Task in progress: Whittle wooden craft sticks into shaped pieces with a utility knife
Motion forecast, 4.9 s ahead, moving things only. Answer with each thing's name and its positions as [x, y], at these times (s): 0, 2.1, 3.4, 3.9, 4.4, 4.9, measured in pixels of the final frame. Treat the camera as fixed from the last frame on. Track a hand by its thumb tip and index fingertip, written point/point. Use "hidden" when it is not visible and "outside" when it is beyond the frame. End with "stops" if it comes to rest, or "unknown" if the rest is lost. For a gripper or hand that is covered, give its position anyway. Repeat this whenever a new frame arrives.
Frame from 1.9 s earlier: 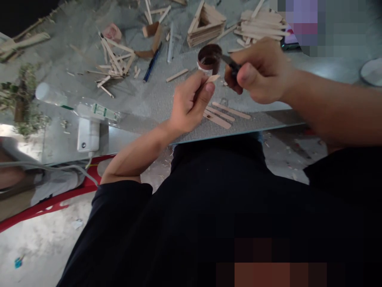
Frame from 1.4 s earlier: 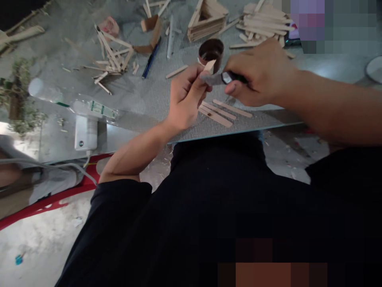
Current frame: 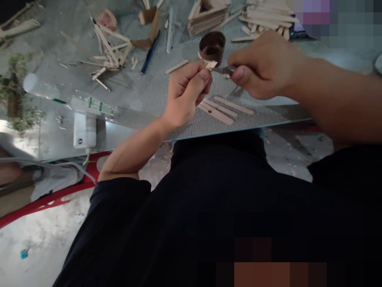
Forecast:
utility knife with green and black handle: [232, 70] outside [228, 65] stops
wooden craft stick: [210, 65] [205, 57] [213, 67] stops
left hand: [191, 56]/[201, 89] [184, 43]/[203, 85] [206, 49]/[207, 89] [204, 45]/[207, 90] [201, 53]/[207, 89] [214, 59]/[210, 84]
right hand: [231, 73]/[245, 75] outside/[251, 40] [223, 63]/[227, 87] [222, 62]/[231, 90] [217, 68]/[234, 94] [215, 71]/[225, 91]

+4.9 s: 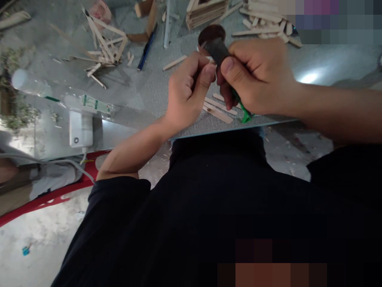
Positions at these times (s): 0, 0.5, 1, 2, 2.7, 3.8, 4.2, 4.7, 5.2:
utility knife with green and black handle: [226, 61] [225, 68] [222, 69] [220, 70] [218, 68] [229, 57] [219, 52] [201, 53] outside
wooden craft stick: [212, 64] [207, 56] [210, 59] hidden hidden hidden [204, 46] [197, 44] outside
left hand: [213, 54]/[209, 81] [207, 55]/[198, 83] [207, 51]/[199, 87] [218, 79]/[209, 88] [209, 72]/[201, 82] unknown
right hand: [214, 68]/[224, 89] [223, 73]/[222, 71] [215, 78]/[222, 67] [218, 72]/[229, 70] [217, 71]/[222, 67] [213, 62]/[220, 54] [200, 59]/[212, 51] [193, 36]/[193, 58] outside

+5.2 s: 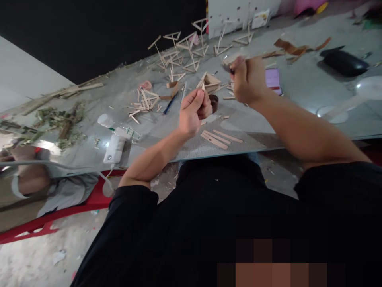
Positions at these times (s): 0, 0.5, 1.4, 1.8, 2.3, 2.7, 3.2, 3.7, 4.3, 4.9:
utility knife with green and black handle: [230, 69] [214, 102] [216, 110] [215, 111] [211, 109] [211, 107] [239, 62] [215, 97] [228, 91] [230, 87]
wooden craft stick: [202, 88] [210, 100] [212, 105] [212, 106] [211, 103] [210, 103] [205, 100] [201, 100] [207, 103] [199, 97]
left hand: [194, 82]/[203, 106] [209, 97]/[209, 115] [208, 104]/[209, 118] [208, 100]/[208, 121] [204, 107]/[203, 121] [201, 97]/[203, 119] [194, 93]/[200, 117] [191, 95]/[198, 117] [195, 92]/[208, 112] [190, 90]/[201, 109]
right hand: [236, 58]/[226, 82] [211, 95]/[213, 107] [213, 102]/[217, 113] [210, 104]/[218, 115] [208, 105]/[219, 112] [211, 98]/[219, 108] [248, 47]/[248, 67] [216, 85]/[232, 102] [205, 102]/[212, 103] [210, 92]/[225, 98]

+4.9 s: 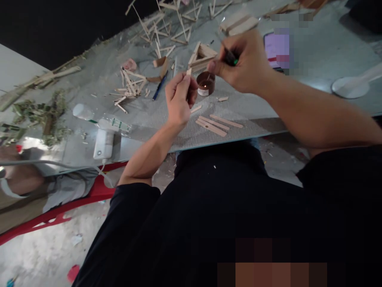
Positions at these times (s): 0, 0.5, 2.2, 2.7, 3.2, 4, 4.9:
utility knife with green and black handle: [229, 56] hidden [219, 85] [258, 15] [220, 83] [219, 88] [218, 90]
wooden craft stick: [189, 73] [202, 80] [205, 87] [209, 90] [204, 84] [207, 90] [207, 93]
left hand: [176, 63]/[193, 89] [184, 69]/[202, 88] [203, 77]/[210, 101] [204, 75]/[208, 100] [192, 71]/[205, 95] [207, 84]/[208, 99] [207, 90]/[209, 104]

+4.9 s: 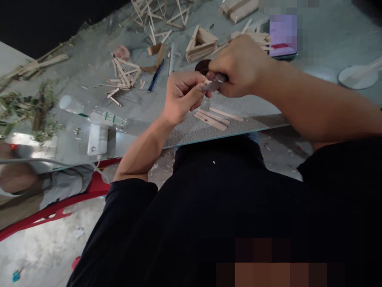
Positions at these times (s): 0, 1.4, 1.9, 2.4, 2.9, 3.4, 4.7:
utility knife with green and black handle: [218, 80] [219, 74] [218, 72] [216, 74] [242, 24] [223, 54] [218, 62]
wooden craft stick: [207, 82] [206, 77] [204, 75] [200, 73] [197, 72] hidden [198, 71]
left hand: [207, 78]/[209, 95] [200, 77]/[211, 91] [203, 71]/[211, 89] [204, 72]/[210, 91] [199, 66]/[201, 82] unknown
right hand: [213, 83]/[217, 83] [209, 78]/[218, 79] [208, 78]/[218, 78] [208, 80]/[221, 78] [224, 30]/[253, 36] [207, 65]/[213, 67] [202, 75]/[202, 75]

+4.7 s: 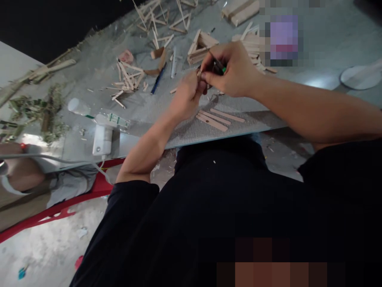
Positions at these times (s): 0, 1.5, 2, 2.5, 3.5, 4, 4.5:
utility knife with green and black handle: [218, 65] [216, 70] [223, 151] [228, 160] [261, 8] [254, 15] [247, 23]
wooden craft stick: [174, 91] [174, 91] [174, 91] [174, 91] [179, 88] stops
left hand: [202, 79]/[204, 93] [198, 86]/[196, 95] [183, 82]/[179, 89] [176, 77]/[178, 81] [192, 79]/[189, 80] [194, 81]/[189, 82] [190, 83]/[186, 86]
right hand: [203, 77]/[203, 78] [204, 81]/[205, 80] [216, 162]/[203, 158] [224, 163]/[216, 171] [246, 14]/outside unknown

